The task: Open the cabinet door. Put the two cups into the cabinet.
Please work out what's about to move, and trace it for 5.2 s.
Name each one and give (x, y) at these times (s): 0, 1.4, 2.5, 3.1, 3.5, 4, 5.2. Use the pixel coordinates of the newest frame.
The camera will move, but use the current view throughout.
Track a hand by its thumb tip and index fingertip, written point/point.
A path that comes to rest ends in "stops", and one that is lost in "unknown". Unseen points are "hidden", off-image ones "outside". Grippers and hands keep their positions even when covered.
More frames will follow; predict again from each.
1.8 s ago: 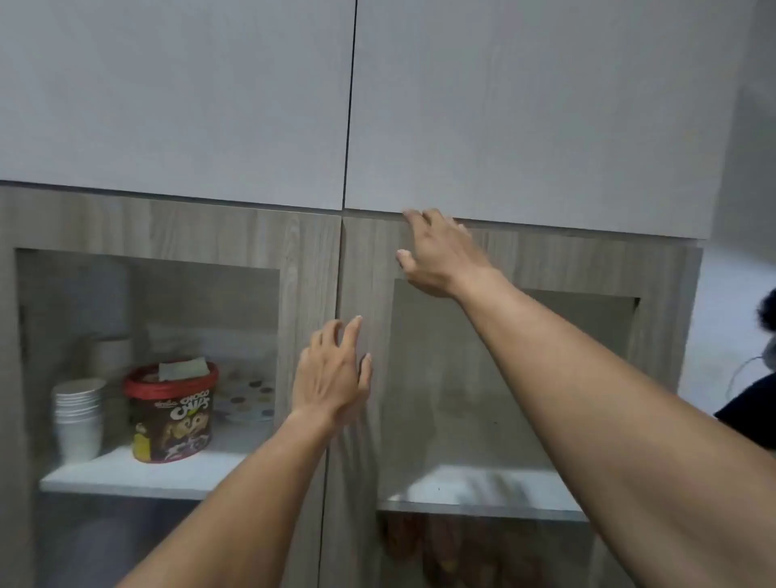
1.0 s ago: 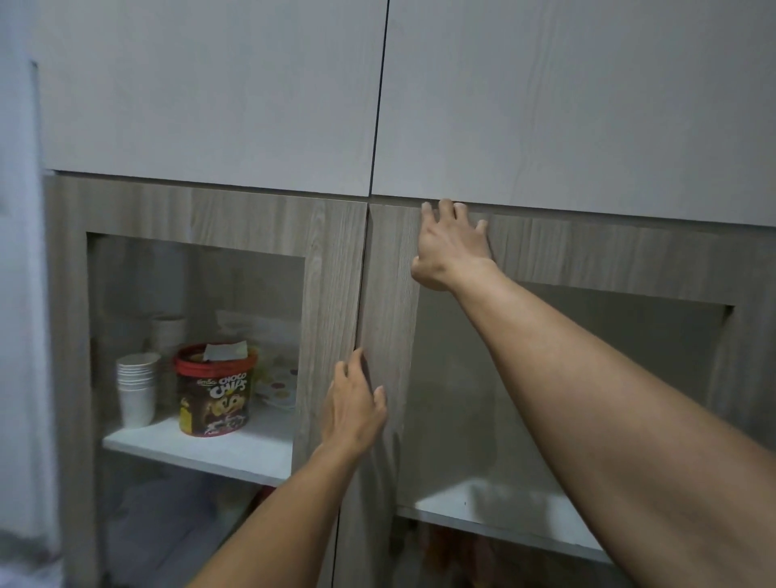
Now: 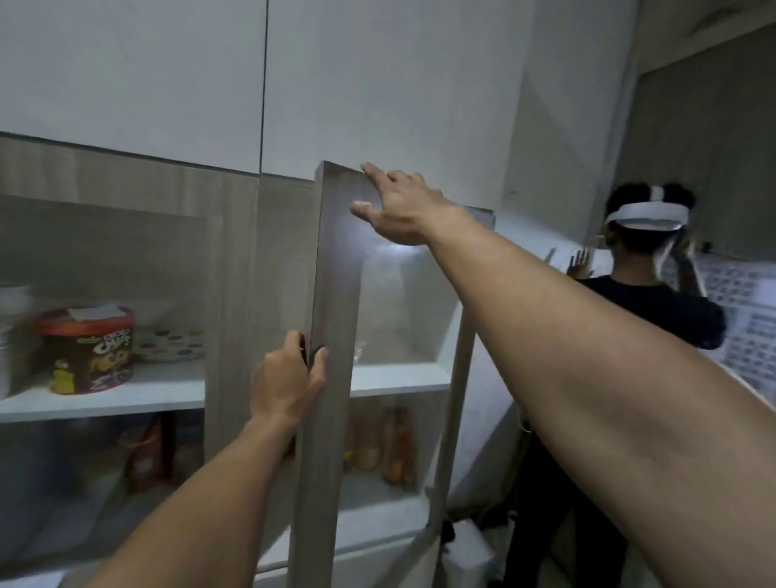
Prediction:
wood-framed glass cabinet door: (394, 406) (653, 459) (660, 434) stops
left hand: (324, 349)/(304, 356) outside/(763, 360) (422, 356)/(398, 316) (33, 436)/outside outside outside outside
right hand: (356, 200)/(369, 162) outside (478, 308)/(479, 275) (119, 365)/(134, 330) outside outside outside

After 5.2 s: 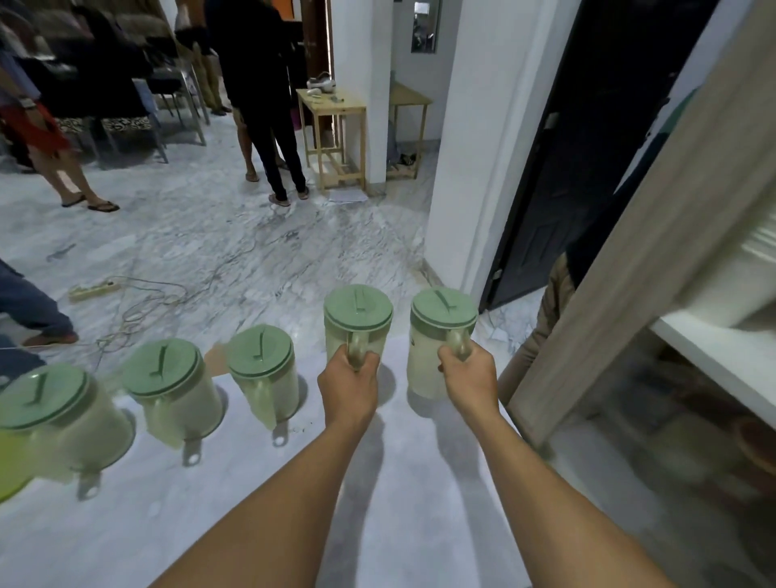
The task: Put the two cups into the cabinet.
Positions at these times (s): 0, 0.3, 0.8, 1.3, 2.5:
translucent cup with green lid: (440, 341) (487, 332) hidden hidden hidden
translucent cup with green lid: (358, 333) (370, 303) (617, 355) hidden hidden
left hand: (369, 351)/(367, 364) (380, 322)/(373, 346) (714, 435)/(658, 519) unknown
right hand: (444, 351)/(443, 360) (494, 343)/(491, 356) unknown

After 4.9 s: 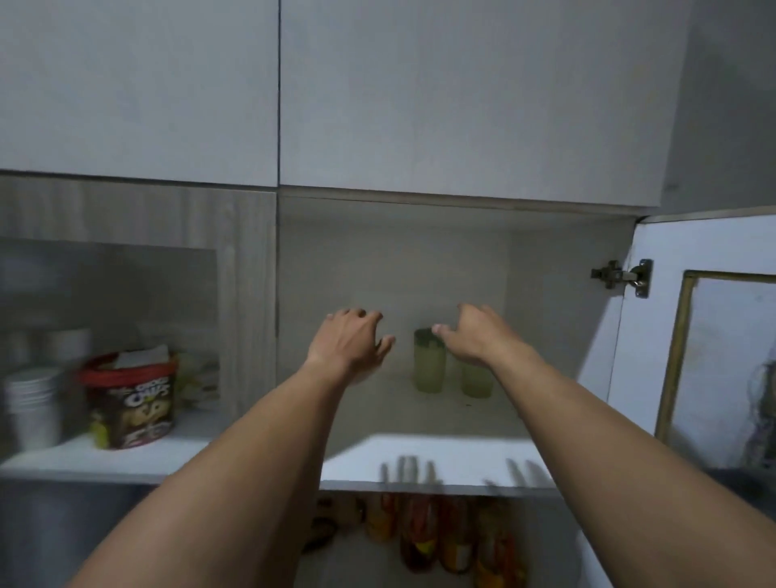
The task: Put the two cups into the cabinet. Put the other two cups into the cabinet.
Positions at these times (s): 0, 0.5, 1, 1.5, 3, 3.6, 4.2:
left hand: (393, 335)/(376, 318) (48, 446)/(26, 392) unknown
right hand: (427, 324)/(455, 320) (151, 401)/(217, 332) outside unknown

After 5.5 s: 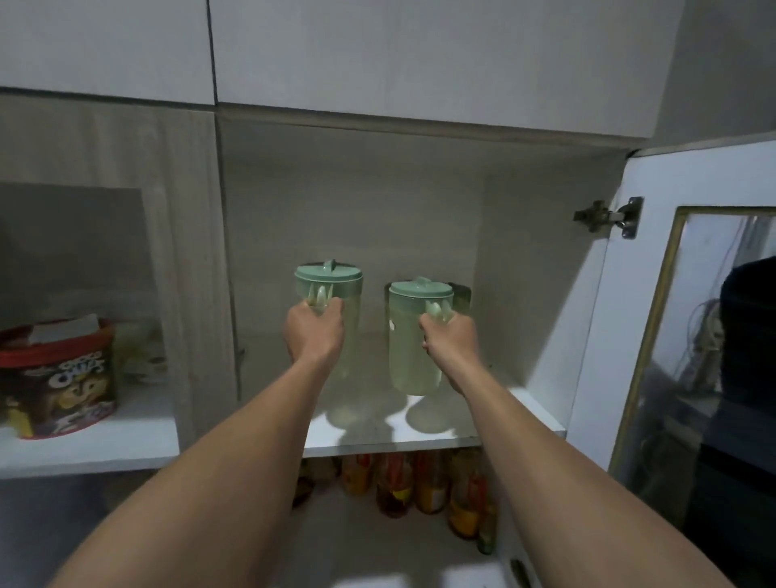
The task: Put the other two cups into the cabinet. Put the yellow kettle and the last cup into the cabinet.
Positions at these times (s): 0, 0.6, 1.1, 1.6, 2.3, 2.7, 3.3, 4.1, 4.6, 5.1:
translucent cup with green lid: (418, 336) (382, 324) (365, 316) (362, 314) (369, 313) stops
translucent cup with green lid: (329, 320) (327, 311) (320, 315) (318, 314) (317, 307) stops
left hand: (335, 300)/(338, 312) (333, 296)/(329, 307) (326, 303)/(325, 314) (333, 303)/(308, 315) (367, 301)/(345, 290) (254, 334)/(221, 309) unknown
right hand: (423, 319)/(422, 328) (382, 315)/(384, 322) (361, 309)/(365, 314) (356, 307)/(369, 311) (397, 293)/(408, 290) (301, 307)/(328, 295) unknown

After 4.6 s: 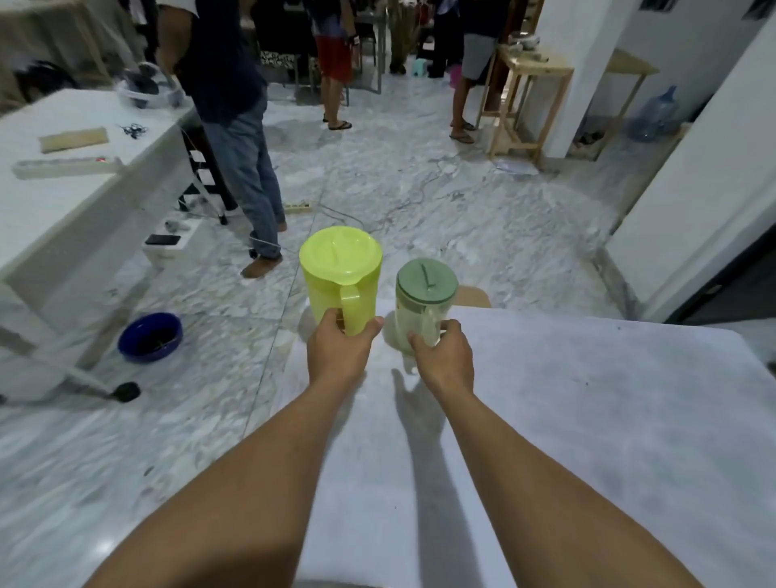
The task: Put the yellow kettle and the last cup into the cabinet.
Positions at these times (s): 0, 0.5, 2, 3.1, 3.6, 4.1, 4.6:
left hand: (379, 315)/(356, 318) (352, 295)/(356, 312) unknown

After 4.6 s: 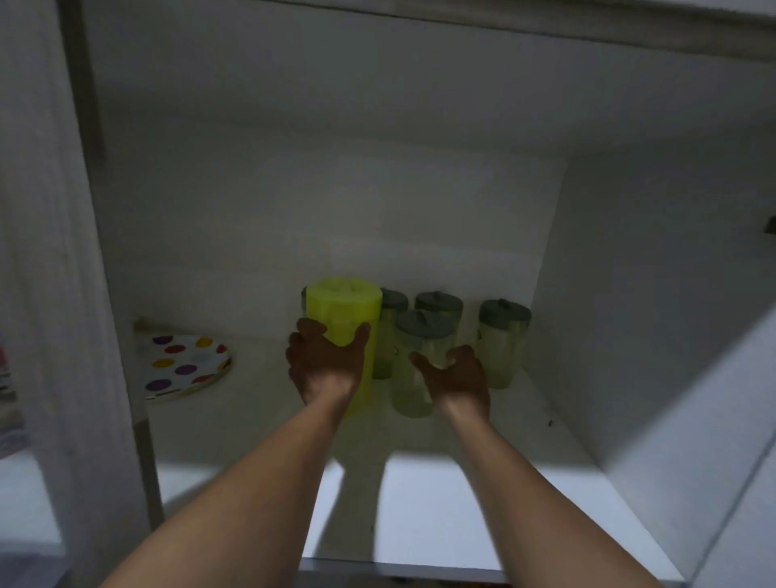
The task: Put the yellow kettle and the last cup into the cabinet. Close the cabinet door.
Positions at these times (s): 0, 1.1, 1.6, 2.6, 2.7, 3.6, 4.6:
wood-framed glass cabinet door: (749, 546) (749, 546) outside outside outside (466, 467) (448, 428)

